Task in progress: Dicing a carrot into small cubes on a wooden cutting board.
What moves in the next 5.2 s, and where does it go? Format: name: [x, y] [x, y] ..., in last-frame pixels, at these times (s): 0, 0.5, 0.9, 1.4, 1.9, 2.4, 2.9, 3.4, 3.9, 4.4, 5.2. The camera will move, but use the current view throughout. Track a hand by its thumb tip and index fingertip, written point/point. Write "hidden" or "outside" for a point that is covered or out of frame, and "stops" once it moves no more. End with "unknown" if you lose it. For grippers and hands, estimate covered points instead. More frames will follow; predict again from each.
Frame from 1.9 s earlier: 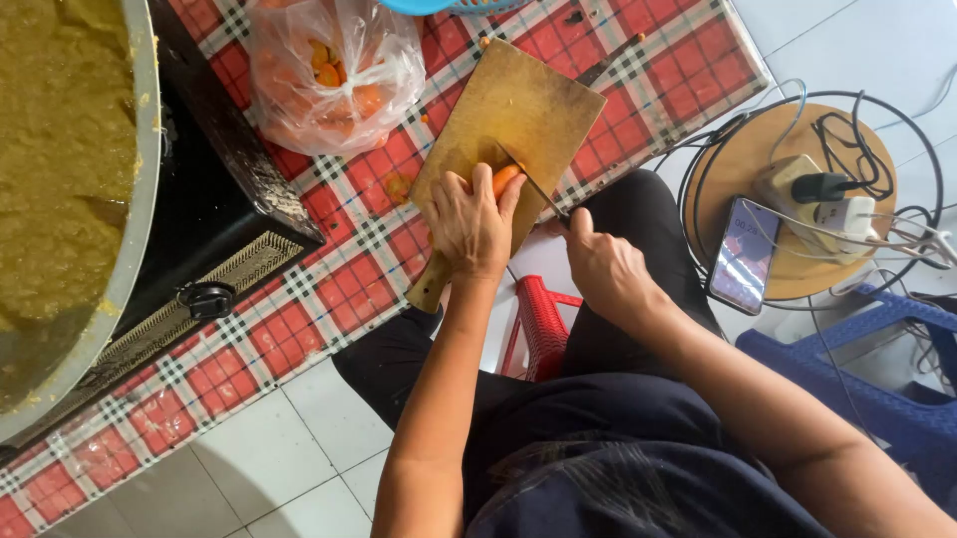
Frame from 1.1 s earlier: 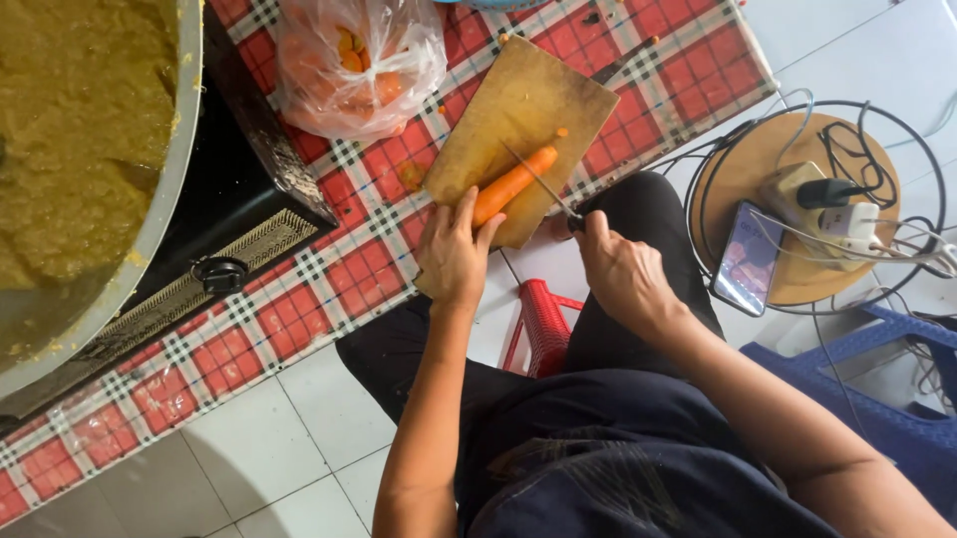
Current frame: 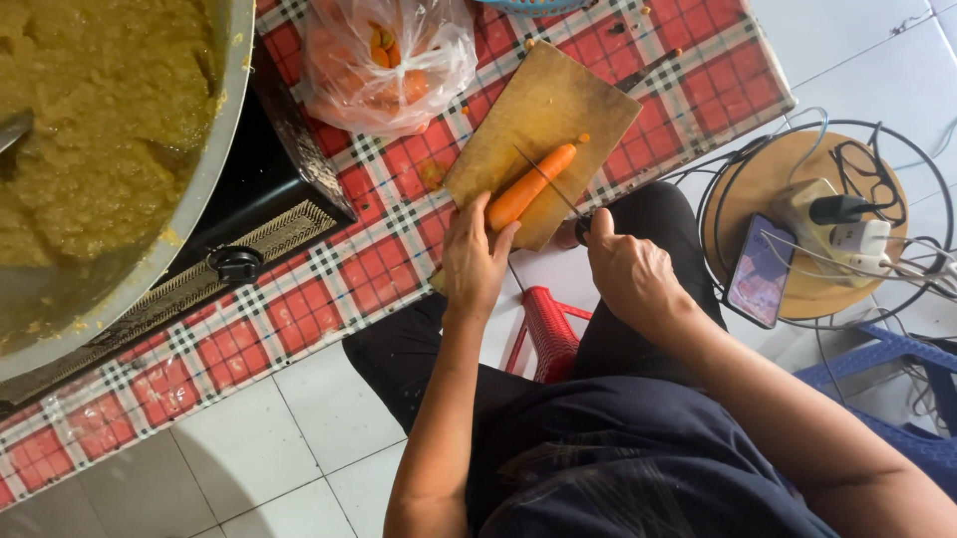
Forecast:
kitchen knife with black handle: [558, 193] [547, 181] [542, 174] [547, 171] [543, 212] [545, 215] [529, 200] [555, 184] [556, 211] [553, 218] [549, 188]
carrot: [531, 185] [526, 172] [525, 172] [528, 177] [515, 193] [513, 189] [512, 203] [525, 206] [515, 207] stops
cylindrical carrot chunk: hidden hidden hidden hidden hidden hidden [530, 178] [559, 162] [563, 147] stops
left hand: [521, 224]/[491, 195] [509, 211]/[493, 185] [507, 208]/[492, 187] [518, 216]/[491, 200] [523, 216]/[494, 199] [522, 216]/[495, 198] [525, 223]/[492, 200] [548, 211]/[521, 187] [542, 211]/[512, 196] [543, 202]/[510, 191] [537, 199]/[496, 185]
right hand: [588, 239]/[604, 241] [573, 224]/[586, 224] [565, 218]/[579, 221] [573, 221]/[589, 223] [575, 251]/[593, 250] [572, 250]/[586, 253] [554, 238]/[571, 239] [582, 220]/[599, 221] [587, 251]/[596, 248] [577, 257]/[593, 263] [571, 235]/[587, 232]

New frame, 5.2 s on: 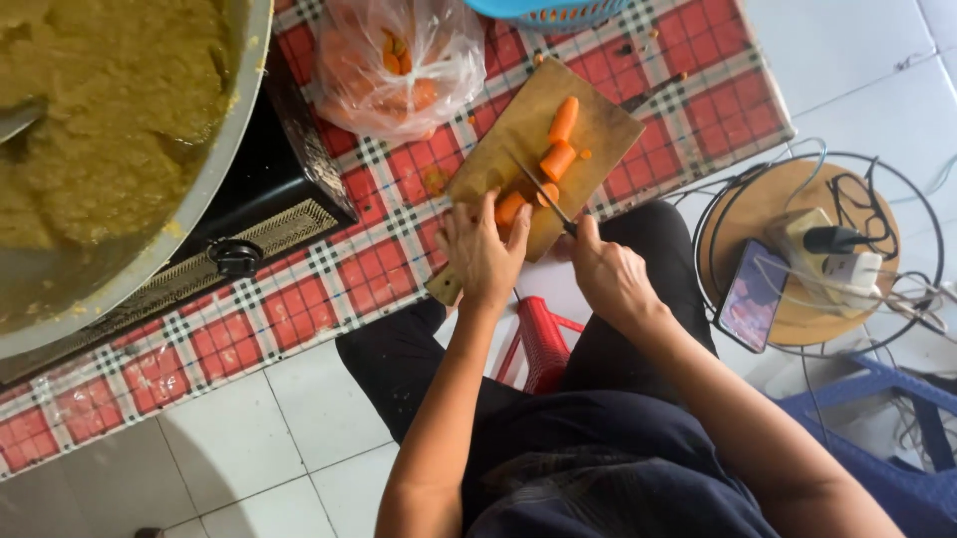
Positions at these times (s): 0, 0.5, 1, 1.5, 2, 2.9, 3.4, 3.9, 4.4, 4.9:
kitchen knife with black handle: [547, 197] [648, 207] [647, 214] [659, 218] [661, 215] [616, 218] [573, 197] [563, 217] [570, 227] [559, 232]
carrot: [510, 209] [516, 188] [507, 191] [507, 191] [507, 191] [522, 192] [514, 213] [522, 205] [527, 197] [530, 206]
left hand: [535, 207]/[497, 192] [560, 203]/[534, 185] [564, 201]/[542, 190] [620, 147]/[615, 154] [593, 113]/[587, 145] [535, 210]/[517, 176] [539, 222]/[511, 195] [544, 218]/[513, 204] [537, 206]/[523, 191] [539, 209]/[525, 205]
right hand: [566, 244]/[581, 242] [637, 257]/[645, 260] [636, 262]/[642, 268] [648, 266]/[650, 273] [650, 262]/[652, 272] [620, 271]/[629, 274] [596, 238]/[613, 239] [585, 253]/[600, 255] [589, 265]/[601, 266] [582, 271]/[596, 268]

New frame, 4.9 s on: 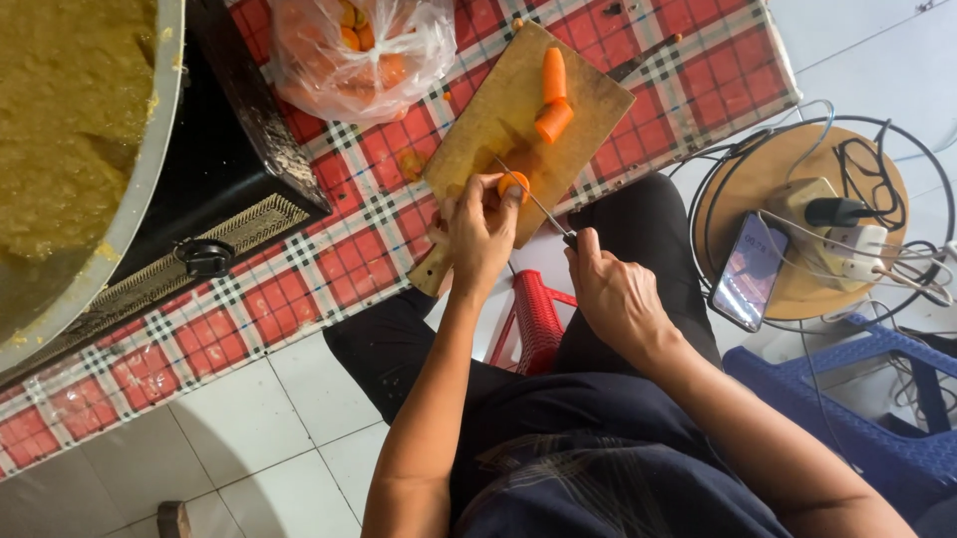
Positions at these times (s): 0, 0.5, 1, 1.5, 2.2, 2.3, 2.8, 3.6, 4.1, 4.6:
kitchen knife with black handle: [546, 214] [552, 221] [551, 229] [554, 226] [551, 215] [550, 215] [541, 213] [526, 194] [534, 201] [538, 211]
right hand: [571, 256]/[587, 251] [572, 260]/[588, 248] [572, 270]/[584, 257] [576, 265]/[585, 255] [571, 260]/[589, 260] [571, 260]/[586, 265] [564, 260]/[580, 263] [558, 241]/[569, 243] [557, 245]/[570, 246] [563, 261]/[581, 268]

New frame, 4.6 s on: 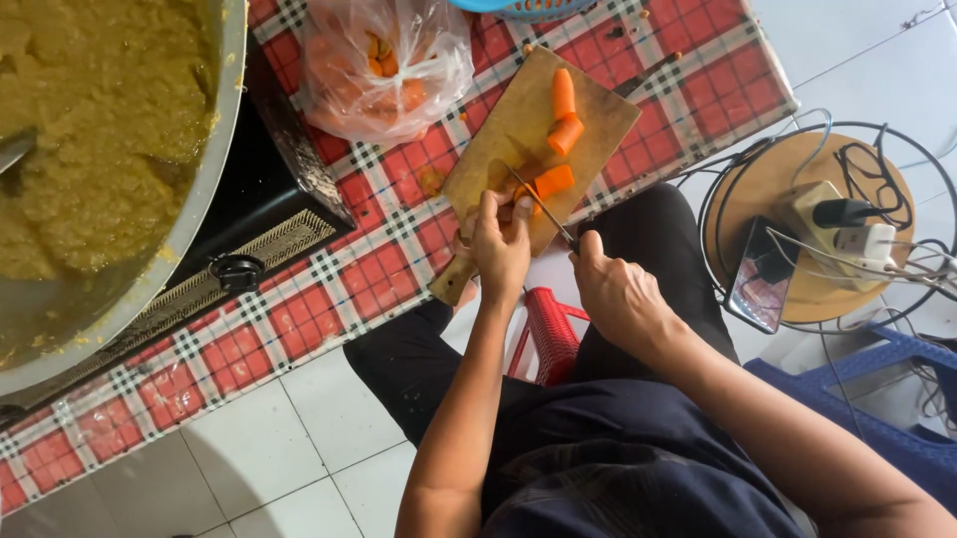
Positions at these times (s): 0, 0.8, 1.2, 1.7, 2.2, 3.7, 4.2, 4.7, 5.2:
kitchen knife with black handle: [549, 214] [534, 208] [531, 207] [541, 204] [534, 210] [514, 199] [518, 198] [528, 212] [569, 210]
carrot: [525, 197] [517, 199] [519, 199] [520, 204] [518, 202] [507, 196] [509, 197] [511, 204] [550, 172]
flat carrot slices: [553, 181] [553, 181] [553, 181] [553, 181] [553, 181] [553, 181] [553, 181] [520, 196] [555, 185]
left hand: [528, 201]/[515, 202] [529, 202]/[511, 206] [523, 201]/[512, 206] [522, 203]/[515, 207] [522, 202]/[512, 208] [511, 196]/[502, 204] [512, 195]/[503, 204] [550, 213]/[506, 181] [574, 182]/[539, 160]
right hand: [575, 261]/[591, 268] [562, 257]/[576, 257] [556, 253]/[571, 255] [566, 261]/[583, 263] [561, 266]/[578, 271] [548, 248]/[561, 257] [555, 249]/[567, 256] [560, 259]/[570, 261] [584, 237]/[602, 227]

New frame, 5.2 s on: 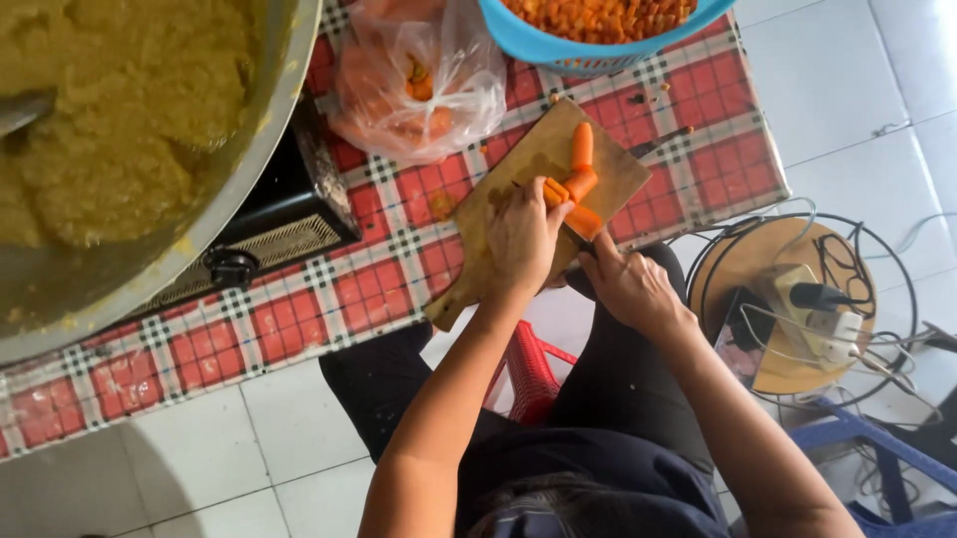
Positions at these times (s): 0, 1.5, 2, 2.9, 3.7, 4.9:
kitchen knife with black handle: [568, 232] [555, 239] [555, 242] [551, 243] [549, 240] [577, 227]
carrot: [553, 193] [530, 226] [533, 226] [537, 232] [534, 222] [529, 223]
flat carrot slices: [555, 191] [560, 144] stops
left hand: [575, 206]/[544, 180] [558, 236]/[521, 215] [557, 242]/[521, 222] [550, 251]/[531, 229] [548, 240]/[527, 222] [563, 230]/[510, 219]
right hand: [580, 260]/[597, 253] [580, 290]/[592, 285] [578, 293]/[594, 298] [571, 288]/[584, 294] [575, 295]/[590, 300] [589, 284]/[603, 288]

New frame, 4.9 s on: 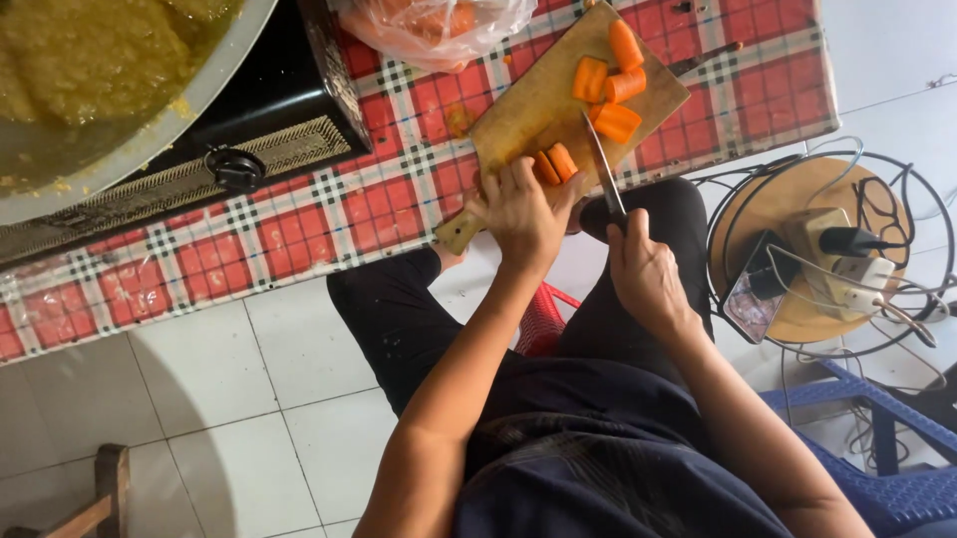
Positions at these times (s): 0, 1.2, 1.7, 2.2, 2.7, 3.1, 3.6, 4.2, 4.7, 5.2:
kitchen knife with black handle: [604, 172] [588, 184] [583, 188] [583, 190] [580, 189] [586, 188] [581, 191] [564, 193] [592, 184] [592, 189]
carrot: [555, 164] [546, 163] [529, 153] [534, 156] [535, 161] [541, 165] [536, 163] [530, 163] [541, 160] [520, 152]
left hand: [589, 173]/[535, 159] [551, 175]/[541, 156] [532, 170]/[519, 151] [536, 169]/[525, 156] [514, 174]/[547, 135] [518, 173]/[540, 150] [513, 163]/[510, 156] [521, 172]/[517, 171] [545, 158]/[545, 164] [572, 167]/[559, 165]
right hand: [611, 232]/[626, 238] [606, 242]/[620, 250] [601, 240]/[615, 249] [601, 242]/[616, 249] [599, 243]/[613, 248] [607, 242]/[620, 252] [600, 247]/[612, 253] [579, 245]/[590, 248] [606, 250]/[616, 251] [618, 248]/[628, 244]

